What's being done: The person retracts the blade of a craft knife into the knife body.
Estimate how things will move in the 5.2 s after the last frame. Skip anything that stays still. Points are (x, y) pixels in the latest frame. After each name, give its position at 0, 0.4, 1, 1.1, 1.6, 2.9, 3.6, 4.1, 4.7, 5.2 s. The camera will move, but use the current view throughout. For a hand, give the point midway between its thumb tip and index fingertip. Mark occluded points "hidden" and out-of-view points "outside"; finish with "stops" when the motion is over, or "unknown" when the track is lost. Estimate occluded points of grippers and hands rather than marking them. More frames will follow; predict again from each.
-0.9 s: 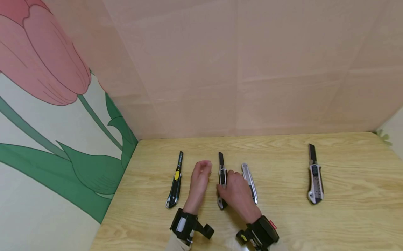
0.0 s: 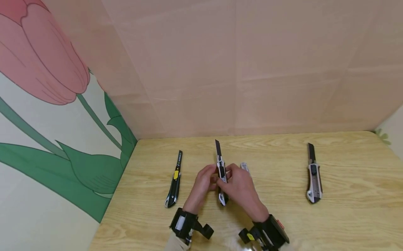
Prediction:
right hand: (232, 175) (230, 173) (230, 172) (230, 171) (236, 164) (230, 163) stops

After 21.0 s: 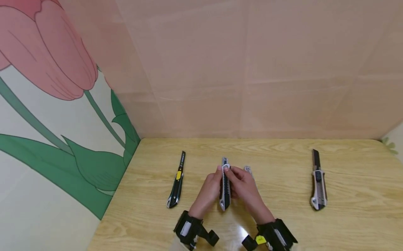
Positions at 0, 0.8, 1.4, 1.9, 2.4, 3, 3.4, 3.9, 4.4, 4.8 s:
silver and black craft knife: (225, 185) (223, 190) (221, 195) (221, 197) (220, 198) (221, 201) stops
black and yellow craft knife: (178, 183) (178, 183) (178, 183) (178, 183) (178, 183) (178, 183) (179, 183) (179, 183) (180, 179) (186, 175)
left hand: (236, 170) (221, 169) (200, 160) (194, 162) (192, 167) (190, 171) (190, 176) (191, 181) (191, 177) (197, 172)
right hand: (233, 168) (232, 174) (234, 180) (233, 180) (235, 180) (235, 180) (236, 178) (235, 177) (233, 176) (231, 176)

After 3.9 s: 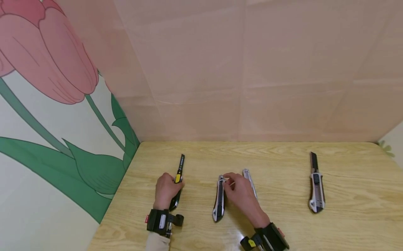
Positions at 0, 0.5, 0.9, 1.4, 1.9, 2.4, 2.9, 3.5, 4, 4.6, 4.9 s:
black and yellow craft knife: (178, 185) (179, 182) (185, 177) (197, 173) (212, 173) (218, 174) (222, 173) (222, 175) (221, 176) (227, 178) (227, 178)
left hand: (190, 184) (190, 180) (196, 174) (209, 171) (224, 171) (230, 173) (232, 170) (235, 173) (233, 173) (240, 172) (240, 169)
right hand: (234, 180) (232, 178) (230, 178) (226, 175) (224, 173) (229, 172) (234, 167) stops

